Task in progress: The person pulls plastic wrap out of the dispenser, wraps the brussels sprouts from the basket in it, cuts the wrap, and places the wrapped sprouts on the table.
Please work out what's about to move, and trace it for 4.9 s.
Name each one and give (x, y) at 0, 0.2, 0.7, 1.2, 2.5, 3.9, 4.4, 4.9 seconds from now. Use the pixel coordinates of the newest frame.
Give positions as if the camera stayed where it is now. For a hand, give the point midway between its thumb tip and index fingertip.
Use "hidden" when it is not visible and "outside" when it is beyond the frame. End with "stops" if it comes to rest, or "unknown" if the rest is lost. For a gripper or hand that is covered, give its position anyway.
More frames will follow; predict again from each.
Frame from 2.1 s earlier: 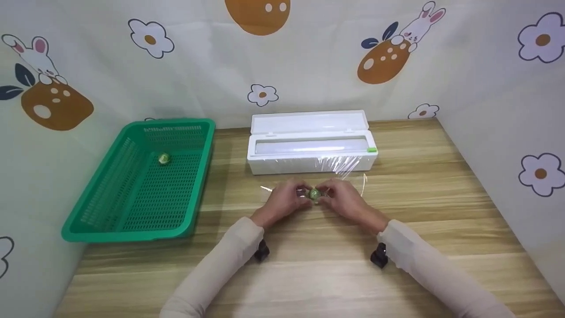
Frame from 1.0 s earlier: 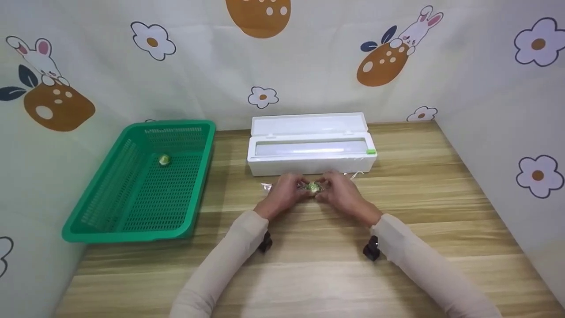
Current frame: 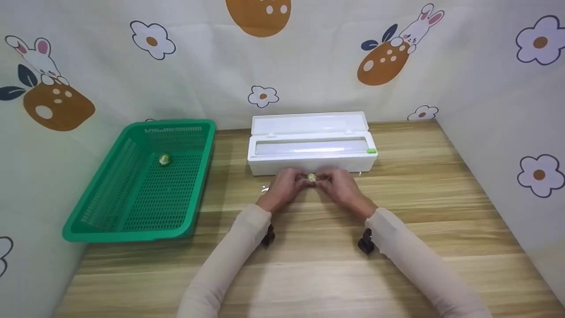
green sliding cutter: (372, 151) (372, 151) (372, 151) (372, 151) (372, 151) (369, 151) (368, 152) (352, 152)
left hand: (307, 182) (307, 181) (306, 182) (302, 171) (353, 149) (364, 153) (359, 157) (347, 155)
right hand: (312, 183) (312, 182) (313, 182) (335, 168) (361, 152) stops

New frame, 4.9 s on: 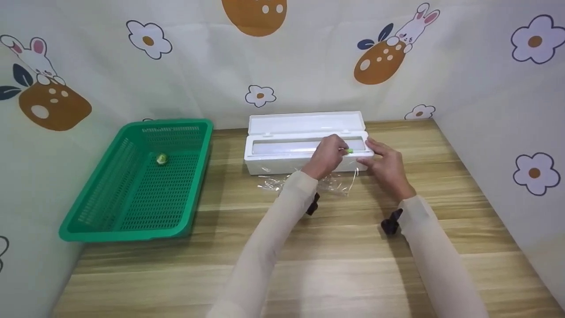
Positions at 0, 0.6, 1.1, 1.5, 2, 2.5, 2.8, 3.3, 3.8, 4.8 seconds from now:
sheet of clear plastic wrap: (320, 181) (320, 181) (320, 181) (320, 181) (320, 181) (320, 181) (305, 179) (303, 181) (304, 181) (301, 186)
green sliding cutter: (349, 151) (321, 152) (306, 153) (265, 155) (254, 156) hidden hidden hidden (254, 157) (254, 157)
left hand: (344, 154) (317, 154) (300, 156) (260, 157) (248, 160) (271, 159) (269, 161) (268, 165) (270, 177) (265, 201)
right hand: (359, 152) (359, 152) (361, 152) (363, 151) (362, 151) (356, 153) (355, 156) (357, 157) (359, 168) (357, 192)

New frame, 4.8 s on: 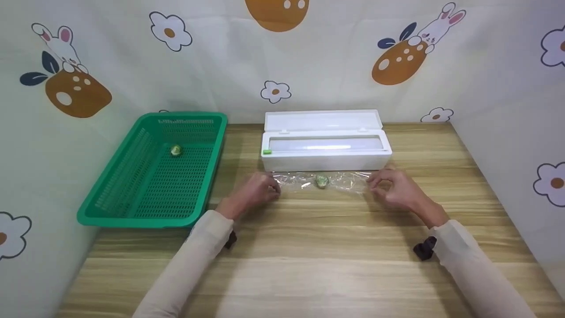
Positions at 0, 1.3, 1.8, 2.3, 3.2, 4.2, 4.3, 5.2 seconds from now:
sheet of clear plastic wrap: (322, 181) (322, 184) (321, 180) (323, 181) (325, 177) (321, 181) (321, 183) (311, 187)
left hand: (275, 196) (313, 183) (317, 190) (314, 188) (319, 187) (316, 176) (316, 179) (311, 180)
right hand: (369, 193) (321, 184) (319, 183) (320, 185) (326, 185) (321, 179) (325, 174) (313, 190)

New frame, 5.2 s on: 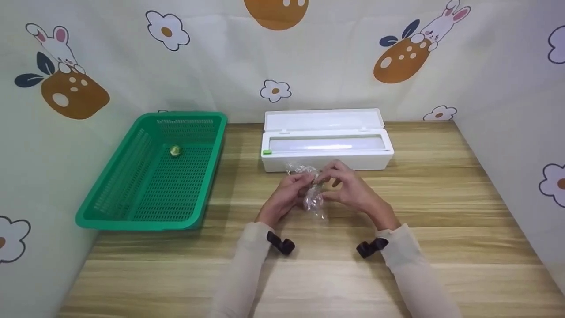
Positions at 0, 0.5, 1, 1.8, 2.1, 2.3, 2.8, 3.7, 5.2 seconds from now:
brussels sprout: (314, 181) (316, 187) (317, 186) (318, 188) (318, 190) (318, 190) (320, 188) (317, 186) (316, 193)
sheet of clear plastic wrap: (312, 188) (314, 182) (313, 178) (313, 179) (313, 178) (314, 177) (316, 177) (317, 182) (315, 197)

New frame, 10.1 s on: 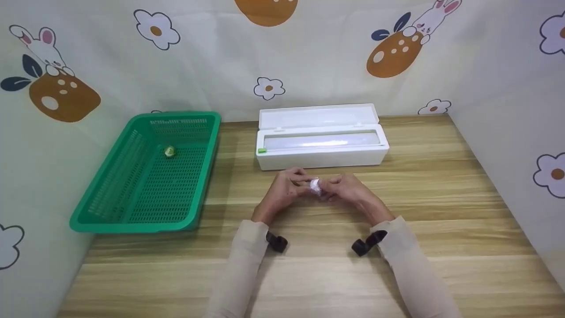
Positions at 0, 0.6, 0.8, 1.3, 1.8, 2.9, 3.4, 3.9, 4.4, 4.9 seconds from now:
brussels sprout: (315, 186) (317, 185) (314, 184) (312, 175) (311, 175) (287, 179) (270, 185) (262, 188) stops
sheet of clear plastic wrap: (315, 186) (317, 185) (314, 184) (312, 177) (310, 178) (287, 182) (270, 188) (262, 191) stops
left hand: (312, 187) (311, 185) (309, 183) (299, 169) (303, 179) (280, 182) (264, 190) (256, 193) (253, 194) (249, 178)
right hand: (314, 189) (310, 191) (309, 186) (314, 172) (307, 177) (286, 183) (270, 187) (262, 190) (261, 189) (277, 179)

